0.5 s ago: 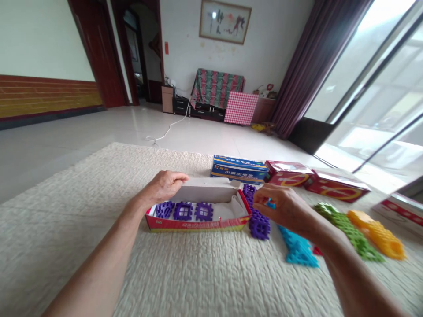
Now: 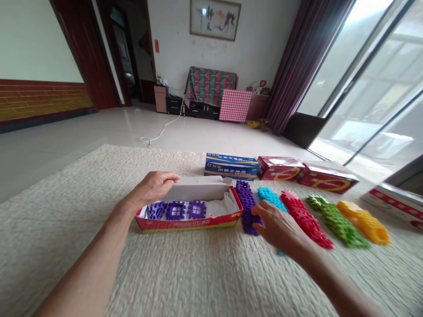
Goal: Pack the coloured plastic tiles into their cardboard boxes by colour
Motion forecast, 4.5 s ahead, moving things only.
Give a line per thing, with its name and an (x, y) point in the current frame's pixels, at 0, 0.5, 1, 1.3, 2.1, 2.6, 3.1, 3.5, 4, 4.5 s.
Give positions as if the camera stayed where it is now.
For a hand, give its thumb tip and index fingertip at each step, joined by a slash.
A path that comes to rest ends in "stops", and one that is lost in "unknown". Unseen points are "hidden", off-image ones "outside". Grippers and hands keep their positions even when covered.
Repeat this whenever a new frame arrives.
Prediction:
purple window tile: (251, 225) (246, 250) (243, 240) (197, 200) (192, 211) stops
purple open frame tile: hidden hidden hidden (249, 222) (249, 222) (249, 222) (224, 196) (217, 204) stops
right hand: (257, 221)/(254, 217) (254, 244)/(249, 241) (256, 256)/(239, 228) (211, 210)/(206, 199) (250, 202)/(248, 205) (254, 214)/(249, 214) (228, 189)/(224, 188) (220, 196)/(218, 198) (249, 193)/(247, 196) (258, 212)/(251, 208)

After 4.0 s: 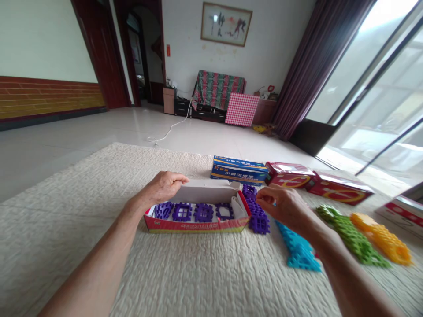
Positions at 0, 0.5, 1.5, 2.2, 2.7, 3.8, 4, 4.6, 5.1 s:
red cardboard box with white lining: (197, 215) (197, 215) (197, 215) (197, 215) (198, 216) (193, 230) stops
purple window tile: (260, 225) (260, 225) (261, 251) (256, 262) (229, 203) (224, 229) stops
purple window tile: hidden hidden hidden (259, 221) (259, 221) (259, 221) (259, 221) (257, 222) (261, 246)
left hand: (181, 182)/(191, 183) (181, 182)/(190, 184) (181, 181)/(189, 184) (181, 182)/(191, 184) (184, 185)/(193, 188) (180, 199)/(188, 204) (182, 198)/(190, 199) stops
right hand: (259, 199)/(257, 202) (266, 219)/(259, 215) (267, 241)/(263, 239) (268, 271)/(244, 246) (233, 213)/(229, 203) (246, 235)/(241, 238) (265, 208)/(259, 208) (262, 226)/(255, 215) (265, 245)/(259, 236)

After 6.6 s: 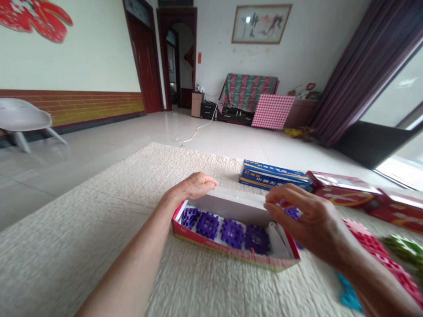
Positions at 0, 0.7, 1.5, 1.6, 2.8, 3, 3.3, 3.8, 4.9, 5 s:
red cardboard box with white lining: (231, 235) (223, 231) (229, 234) (230, 235) (231, 237) (227, 234) (224, 231) (224, 233) stops
purple plastic tile: (297, 236) (297, 236) (301, 267) (301, 265) (233, 234) stops
purple plastic tile: hidden hidden hidden hidden hidden (297, 230) (297, 230) (295, 232) (260, 240) (260, 239)
left hand: (212, 186)/(218, 189) (214, 188)/(217, 191) (219, 197)/(226, 193) (219, 199)/(227, 194) (217, 201)/(226, 196) stops
right hand: (268, 205)/(266, 207) (303, 244)/(293, 224) (306, 265)/(294, 255) (307, 273)/(291, 254) (260, 218)/(256, 204) (308, 212)/(302, 211) (309, 236)/(298, 222) (300, 245)/(297, 231) (269, 243)/(262, 227) (271, 240)/(263, 226)

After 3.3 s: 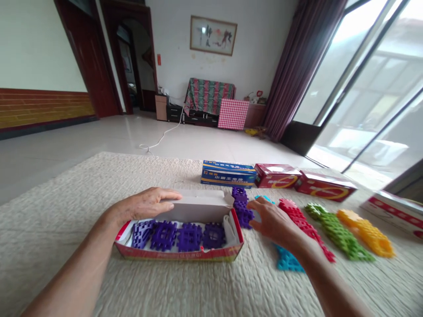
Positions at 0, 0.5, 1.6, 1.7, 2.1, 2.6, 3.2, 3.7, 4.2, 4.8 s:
purple plastic tile: (245, 217) (245, 219) (212, 236) stops
solid purple tile: hidden hidden hidden hidden hidden hidden (243, 216) (243, 216) (241, 205) (168, 232)
left hand: (172, 207)/(182, 200) (172, 207)/(182, 200) (171, 207)/(182, 201) (171, 207)/(182, 201) (170, 207)/(183, 203) (170, 207)/(182, 203) (172, 207)/(182, 202) (173, 207)/(182, 202) (171, 207)/(181, 201) (170, 190)/(178, 189)
right hand: (254, 220)/(247, 210) (249, 230)/(248, 218) (219, 236)/(214, 222) (220, 233)/(214, 222) (194, 230)/(195, 230) (195, 225)/(200, 227) (250, 215)/(245, 205) (245, 224)/(239, 209) (240, 218)/(239, 200) (166, 238)/(163, 224)

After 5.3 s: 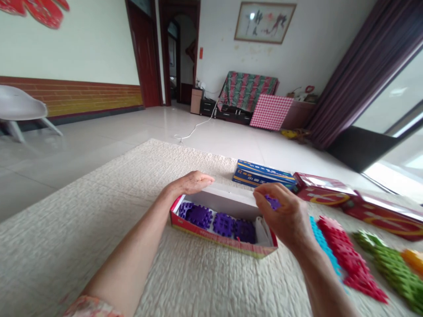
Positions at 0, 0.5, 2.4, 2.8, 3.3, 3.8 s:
red cardboard box with white lining: (222, 228) (216, 224) hidden (217, 225) stops
purple open frame tile: (274, 215) (274, 213) (227, 224) (222, 226) stops
right hand: (257, 194)/(255, 194) (277, 222)/(274, 204) (228, 224)/(230, 210) (271, 196)/(267, 196) (263, 188)/(271, 188) (275, 221)/(272, 205)

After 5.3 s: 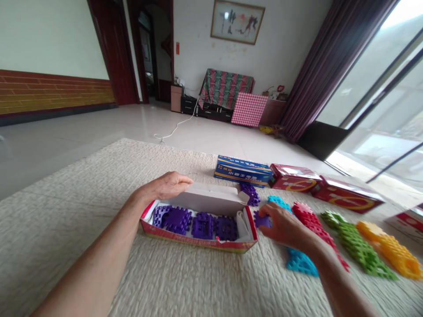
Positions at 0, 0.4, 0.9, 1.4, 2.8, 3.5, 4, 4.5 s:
solid purple tile: (262, 220) (236, 218) (227, 228) stops
solid purple tile: hidden hidden hidden (254, 196) (261, 220) (177, 212) (176, 217) (176, 217)
left hand: (187, 188)/(191, 191) (186, 188)/(190, 191) (187, 187)/(190, 192) (187, 187)/(191, 191) (187, 186)/(193, 188) (185, 179)/(193, 178) (188, 181)/(192, 183) (188, 181)/(191, 186)
right hand: (264, 225)/(260, 218) (244, 226)/(239, 213) (256, 209)/(252, 205) (255, 199)/(252, 190) (258, 224)/(256, 214) (178, 219)/(175, 204) (262, 182)/(255, 181) (250, 191)/(243, 187)

